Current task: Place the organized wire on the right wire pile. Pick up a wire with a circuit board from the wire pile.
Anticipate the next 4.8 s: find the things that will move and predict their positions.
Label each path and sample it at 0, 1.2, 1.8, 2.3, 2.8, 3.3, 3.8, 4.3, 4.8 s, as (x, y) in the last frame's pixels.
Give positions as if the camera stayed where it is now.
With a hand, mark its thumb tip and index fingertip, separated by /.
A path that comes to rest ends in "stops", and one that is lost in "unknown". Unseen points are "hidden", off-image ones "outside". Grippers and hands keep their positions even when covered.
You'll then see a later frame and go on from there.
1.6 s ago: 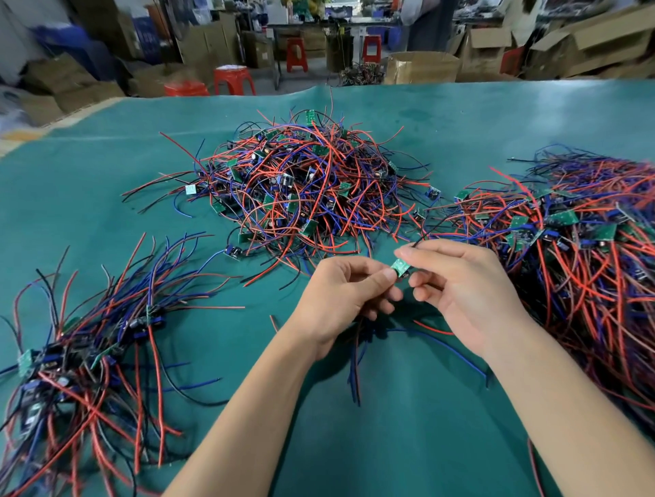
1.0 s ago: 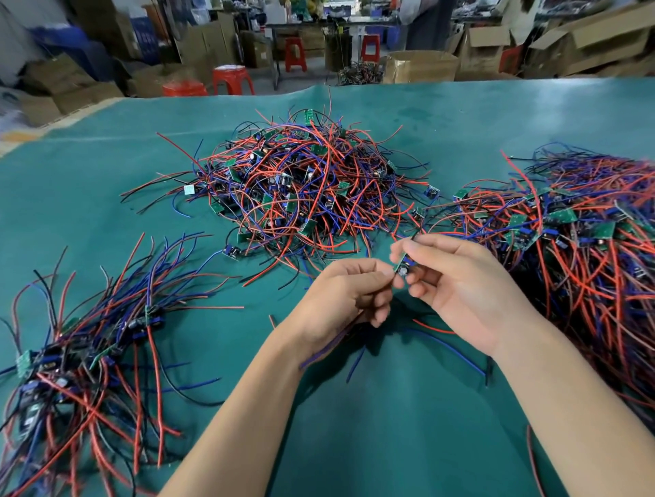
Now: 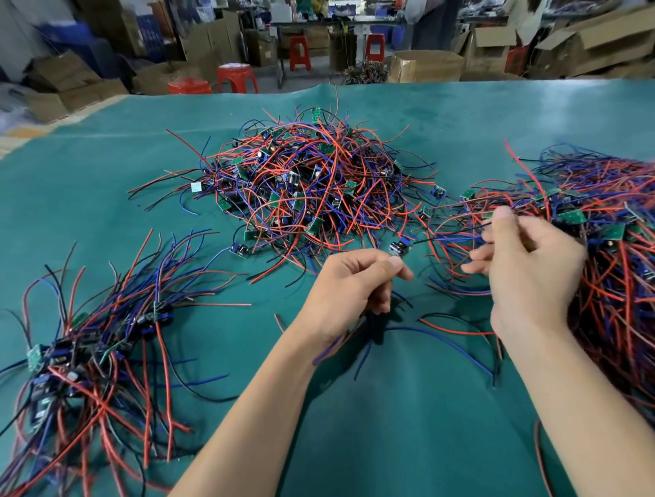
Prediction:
small circuit board with red, black and blue wires: hidden hidden (327, 260) (382, 270) (384, 281) (428, 277) (405, 277) (374, 259) (389, 269)
left hand: (397, 261)/(409, 279) (310, 254)/(301, 232) (325, 258)/(338, 251) (390, 266)/(392, 256) (395, 276)/(395, 274) (386, 249)/(373, 249) (402, 276)/(418, 276) (383, 265)/(379, 252) (411, 277)/(394, 267)
right hand: (508, 203)/(486, 228) (504, 204)/(544, 268) (378, 282)/(385, 275) (382, 293)/(362, 264) (429, 232)/(420, 225) (490, 216)/(477, 207) (467, 219)/(460, 201) (385, 260)/(388, 251) (398, 265)/(398, 267)

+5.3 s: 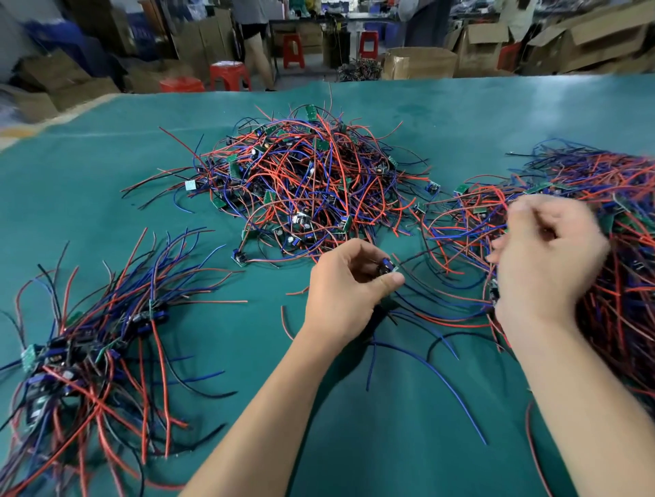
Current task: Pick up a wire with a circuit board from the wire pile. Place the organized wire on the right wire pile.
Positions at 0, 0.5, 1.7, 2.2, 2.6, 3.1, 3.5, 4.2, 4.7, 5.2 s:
small circuit board with red, black and blue wires: hidden (299, 221) (307, 248) (311, 255) (331, 250) (385, 231) (379, 242) (397, 243) (470, 212) (393, 249)
left hand: (402, 277)/(386, 266) (393, 273)/(390, 250) (391, 313)/(413, 316) (395, 319)/(427, 330) (385, 288)/(402, 292) (360, 256)/(360, 231) (389, 246)/(387, 242) (396, 257)/(397, 243) (374, 259)/(388, 243) (396, 259)/(398, 265)
right hand: (526, 203)/(529, 202) (398, 255)/(392, 244) (387, 277)/(374, 273) (396, 302)/(370, 290) (422, 250)/(417, 241) (487, 212)/(499, 198) (474, 208)/(480, 194) (390, 249)/(389, 240) (478, 199)/(464, 208) (409, 259)/(392, 240)

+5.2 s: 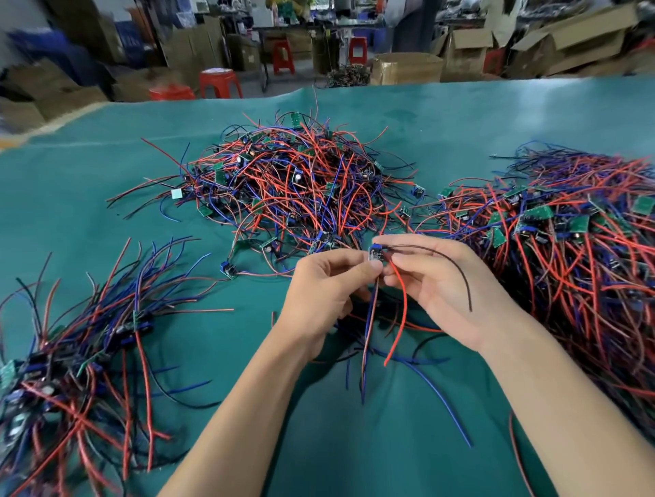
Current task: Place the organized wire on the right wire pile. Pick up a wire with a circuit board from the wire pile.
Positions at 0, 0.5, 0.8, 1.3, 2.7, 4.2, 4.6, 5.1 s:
small circuit board with red, black and blue wires: (377, 253) (375, 257) (382, 262) (382, 256) (383, 244) (119, 288) stops
small circuit board with red, black and blue wires: (320, 244) (320, 244) (320, 244) (320, 244) (320, 244) (319, 245) (391, 179) (372, 248)
left hand: (379, 264)/(381, 270) (375, 267)/(376, 280) (377, 273)/(376, 286) (380, 267)/(377, 282) (381, 265)/(381, 285) (393, 286)/(378, 301) (370, 273)/(375, 267) (366, 248)/(376, 252)
right hand: (393, 263)/(376, 245) (384, 282)/(379, 249) (385, 254)/(387, 254) (386, 246)/(388, 255) (377, 248)/(385, 267) (341, 252)/(323, 243) (397, 184)/(395, 174) (378, 256)/(385, 246)

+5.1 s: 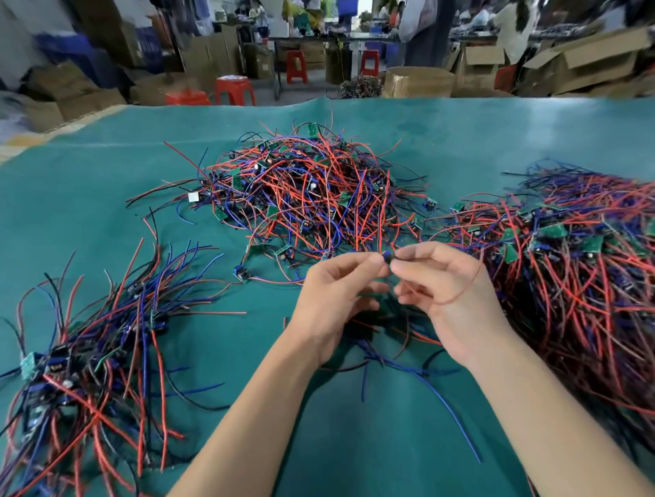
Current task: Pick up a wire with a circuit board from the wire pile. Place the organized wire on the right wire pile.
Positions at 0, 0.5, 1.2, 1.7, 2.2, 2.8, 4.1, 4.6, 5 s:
small circuit board with red, black and blue wires: (387, 259) (389, 270) (396, 271) (403, 290) (396, 284) (422, 241) hidden (583, 227) (583, 227)
small circuit board with red, black and blue wires: hidden hidden (353, 257) (353, 257) (353, 257) (353, 257) (351, 258) (400, 253) (385, 271)
left hand: (381, 259)/(390, 263) (393, 277)/(400, 279) (392, 268)/(401, 294) (400, 279)/(410, 306) (394, 277)/(406, 302) (404, 292)/(413, 303) (324, 234)/(350, 285) (387, 262)/(397, 267) (393, 288)/(398, 293)
right hand: (392, 267)/(399, 257) (393, 267)/(388, 262) (397, 272)/(389, 266) (455, 233)/(451, 245) (601, 217)/(578, 221) (415, 244)/(415, 251) (354, 267)/(359, 259) (407, 252)/(396, 251) (392, 267)/(385, 261)

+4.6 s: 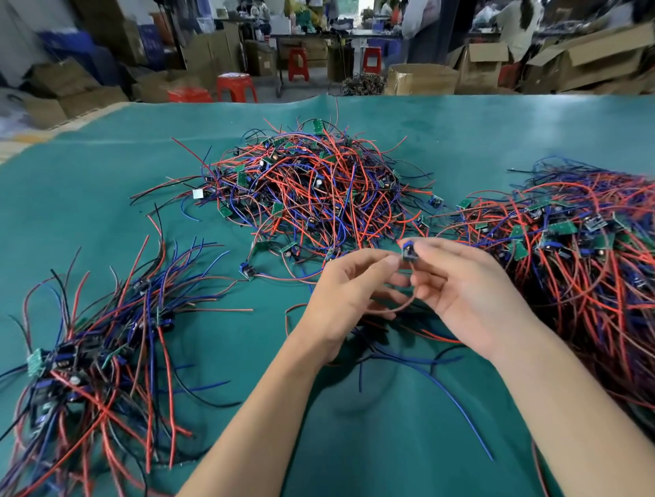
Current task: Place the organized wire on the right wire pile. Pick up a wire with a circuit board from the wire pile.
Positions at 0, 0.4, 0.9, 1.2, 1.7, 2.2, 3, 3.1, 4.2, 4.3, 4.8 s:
small circuit board with red, black and blue wires: (408, 250) (393, 268) (395, 263) (466, 229) (506, 233) hidden hidden hidden hidden hidden hidden
small circuit board with red, black and blue wires: hidden (359, 257) (359, 257) (359, 257) (359, 257) (358, 267) (395, 276) (402, 264) (429, 284) (433, 288) (407, 264)
left hand: (395, 259)/(405, 264) (401, 285)/(406, 290) (399, 277)/(405, 284) (420, 287)/(422, 293) (313, 258)/(317, 234) (353, 276)/(356, 263) (397, 281)/(397, 244) (399, 275)/(395, 242) (416, 292)/(413, 302) (421, 297)/(417, 306) (400, 277)/(397, 285)
right hand: (414, 249)/(404, 248) (400, 264)/(393, 258) (402, 257)/(403, 256) (473, 219)/(476, 222) (495, 233)/(505, 201) (385, 285)/(382, 270) (396, 268)/(395, 258) (403, 265)/(406, 257) (474, 224)/(470, 240) (506, 217)/(497, 228) (547, 217)/(544, 219)

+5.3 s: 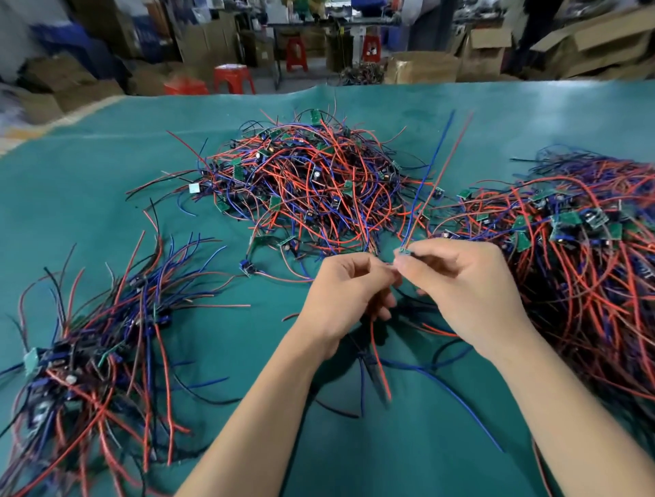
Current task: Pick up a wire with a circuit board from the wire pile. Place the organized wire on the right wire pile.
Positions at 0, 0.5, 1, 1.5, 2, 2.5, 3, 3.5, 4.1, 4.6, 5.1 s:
small circuit board with red, black and blue wires: (402, 254) (495, 210) (374, 113) (123, 311) stops
small circuit board with red, black and blue wires: hidden hidden hidden hidden (387, 271) (394, 272) (381, 248) (424, 216) (389, 247) stops
left hand: (396, 272)/(394, 289) (424, 285)/(414, 296) (420, 299)/(420, 298) (348, 258)/(357, 250) (366, 260)/(373, 249) (398, 269)/(399, 262) (387, 255)/(378, 245) (384, 251)/(380, 238) (384, 244)/(389, 255) (398, 259)/(394, 280) (388, 243)/(398, 265)
right hand: (398, 257)/(396, 264) (502, 199)/(491, 204) (359, 77)/(347, 117) (351, 241)/(351, 225) (384, 237)/(392, 239) (404, 240)/(422, 231) (388, 244)/(385, 248) (443, 212)/(433, 209) (392, 245)/(396, 230) (401, 233)/(401, 232) (399, 236)/(395, 244)

